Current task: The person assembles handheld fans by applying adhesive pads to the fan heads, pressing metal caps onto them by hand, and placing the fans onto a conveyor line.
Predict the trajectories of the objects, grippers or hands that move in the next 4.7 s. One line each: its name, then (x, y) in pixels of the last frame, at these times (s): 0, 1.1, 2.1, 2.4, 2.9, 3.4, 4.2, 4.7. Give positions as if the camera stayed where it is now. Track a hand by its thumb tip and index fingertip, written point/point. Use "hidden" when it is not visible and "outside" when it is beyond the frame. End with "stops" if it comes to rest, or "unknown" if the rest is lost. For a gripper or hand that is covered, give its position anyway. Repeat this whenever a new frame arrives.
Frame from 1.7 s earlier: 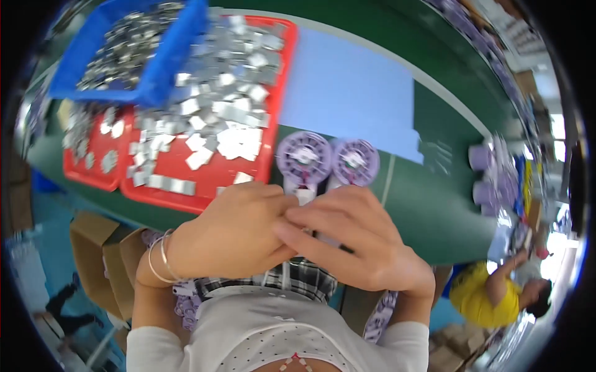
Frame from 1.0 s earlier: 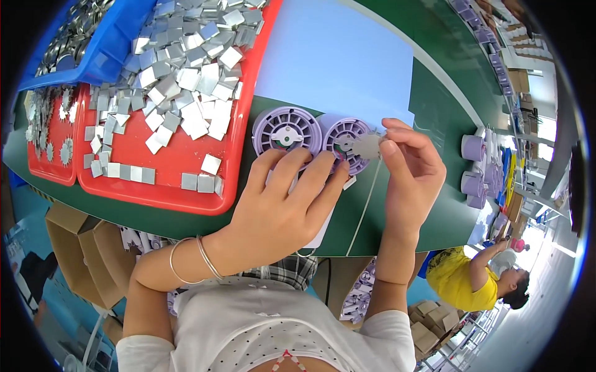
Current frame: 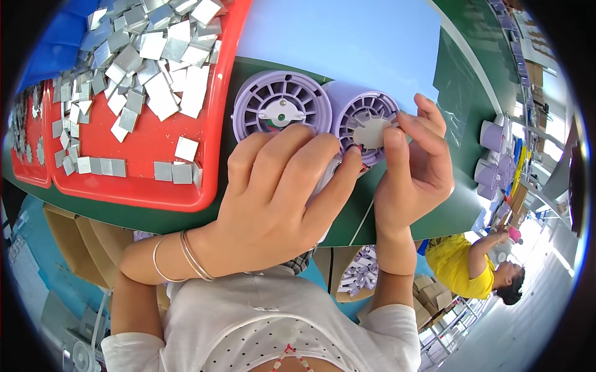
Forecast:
toothed round metal plate: hidden hidden (57, 136) (57, 136) (57, 143) (118, 118) (315, 116) (304, 121)
left hand: (319, 186)/(350, 152) (335, 183)/(356, 158) (181, 168)/(186, 146) (38, 150)/(27, 140) (52, 152)/(43, 136) (87, 159)/(65, 121) (277, 169)/(269, 147) (273, 167)/(282, 148)
right hand: (375, 130)/(393, 117) (367, 126)/(387, 103) (400, 136)/(418, 113) (407, 127)/(419, 102) (406, 123)/(416, 97) (390, 158)/(430, 110) (327, 104)/(315, 83) (317, 109)/(298, 85)

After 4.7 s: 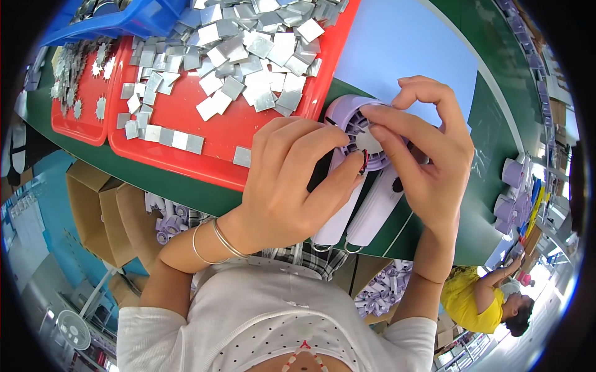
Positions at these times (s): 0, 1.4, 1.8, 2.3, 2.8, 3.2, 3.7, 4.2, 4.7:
toothed round metal plate: (370, 139) (347, 145) (338, 133) (355, 133) (361, 145) (363, 143) (363, 145) stops
left hand: (340, 173)/(356, 156) (332, 179)/(340, 167) (319, 167)/(328, 159) (332, 170)/(343, 156) (335, 179)/(345, 168) (334, 180)/(345, 168) (333, 180)/(344, 171) stops
right hand: (384, 131)/(376, 110) (350, 146)/(360, 113) (344, 133)/(351, 106) (362, 161)/(373, 103) (373, 165)/(378, 110) (375, 148)/(382, 110) (376, 151)/(383, 112) stops

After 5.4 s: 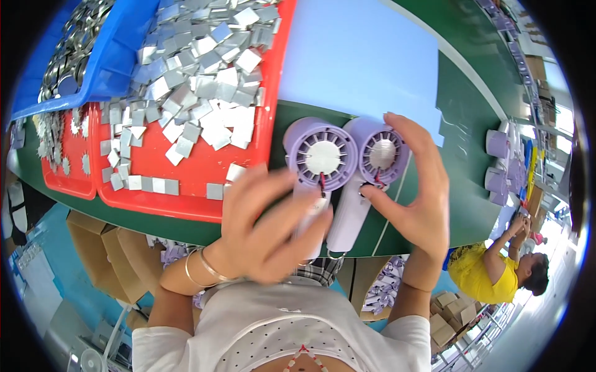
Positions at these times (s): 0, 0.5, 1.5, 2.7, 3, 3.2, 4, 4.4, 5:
small blue adhesive pad: hidden hidden (445, 128) (400, 193) (389, 161) (378, 156) (382, 155) (380, 153) (376, 152)
left hand: (312, 224)/(320, 215) (321, 252)/(347, 236) (331, 255)/(352, 238) (363, 223)/(384, 195) (339, 246)/(349, 234) (339, 247)/(347, 233) (339, 245)/(346, 234) (338, 246)/(345, 233) (335, 242)/(341, 232)
right hand: (370, 189)/(388, 121) (429, 127)/(441, 106) (452, 131)/(453, 128) (396, 195)/(406, 188) (392, 165)/(398, 160) (382, 162)/(388, 158) (387, 158)/(392, 153) (380, 156)/(391, 155) (394, 141)/(406, 121)

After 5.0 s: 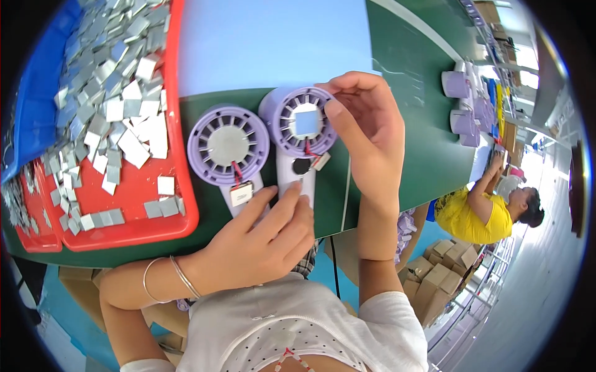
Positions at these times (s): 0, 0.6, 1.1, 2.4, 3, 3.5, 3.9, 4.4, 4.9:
small blue adhesive pad: hidden hidden (396, 90) (266, 153) (223, 160) (228, 150) stops
left hand: (294, 229)/(297, 217) (293, 225)/(298, 214) (295, 226)/(300, 213) (252, 192)/(252, 147) (271, 249)/(281, 235) (272, 250)/(281, 236) (271, 250)/(282, 236) (270, 249)/(281, 237) (268, 244)/(275, 232)
right hand: (328, 105)/(338, 80) (378, 87)/(382, 74) (389, 79)/(389, 78) (292, 150)/(302, 134) (264, 156)/(267, 148) (269, 143)/(272, 140) (270, 142)/(274, 139) (264, 143)/(274, 139) (342, 124)/(322, 90)

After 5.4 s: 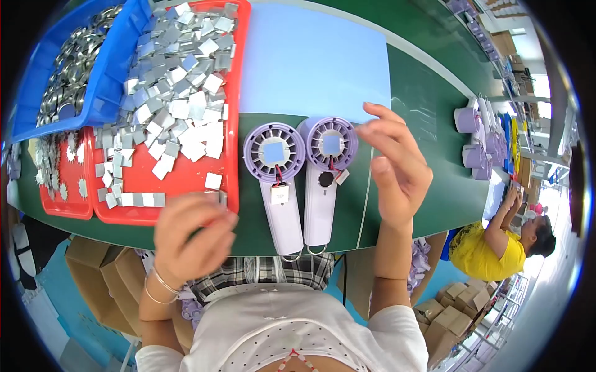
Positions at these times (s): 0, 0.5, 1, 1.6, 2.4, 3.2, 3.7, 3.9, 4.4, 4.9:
square metal block: hidden hidden hidden hidden (310, 157) (342, 154) hidden hidden hidden (354, 151)
left hand: (227, 228)/(232, 215) (182, 171)/(177, 143) (189, 175)/(192, 155) (198, 169)/(193, 160) (284, 160)/(291, 153) (318, 171)/(319, 166) (319, 176)/(315, 161) (350, 176)/(339, 166) (336, 181)/(332, 155) (318, 241)/(327, 222)
right hand: (370, 162)/(367, 134) (403, 141)/(408, 128) (372, 146)/(374, 138) (357, 142)/(362, 126) (310, 174)/(312, 141) (338, 165)/(345, 143) (336, 183)/(321, 155) (359, 179)/(357, 149) (348, 167)/(353, 148) (354, 163)/(355, 145)

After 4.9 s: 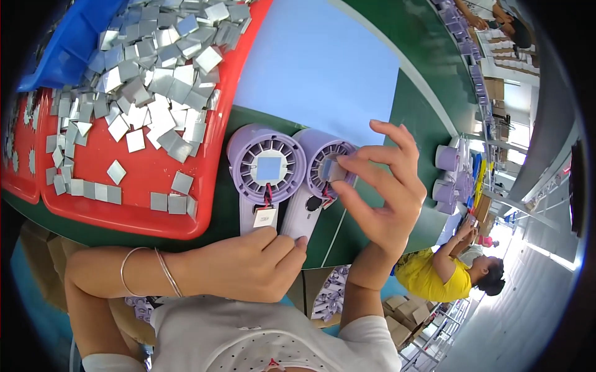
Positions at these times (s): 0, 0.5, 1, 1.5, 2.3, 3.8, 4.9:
left hand: (280, 258)/(291, 239) (278, 257)/(289, 242) (281, 261)/(289, 244) (281, 257)/(289, 241) (186, 149)/(296, 135) (265, 194)/(282, 134) (254, 184)/(286, 100)
right hand: (334, 183)/(342, 165) (329, 184)/(337, 167) (330, 180)/(340, 167) (330, 175)/(342, 162) (248, 226)/(262, 213) (300, 189)/(317, 167) (301, 185)/(308, 161)

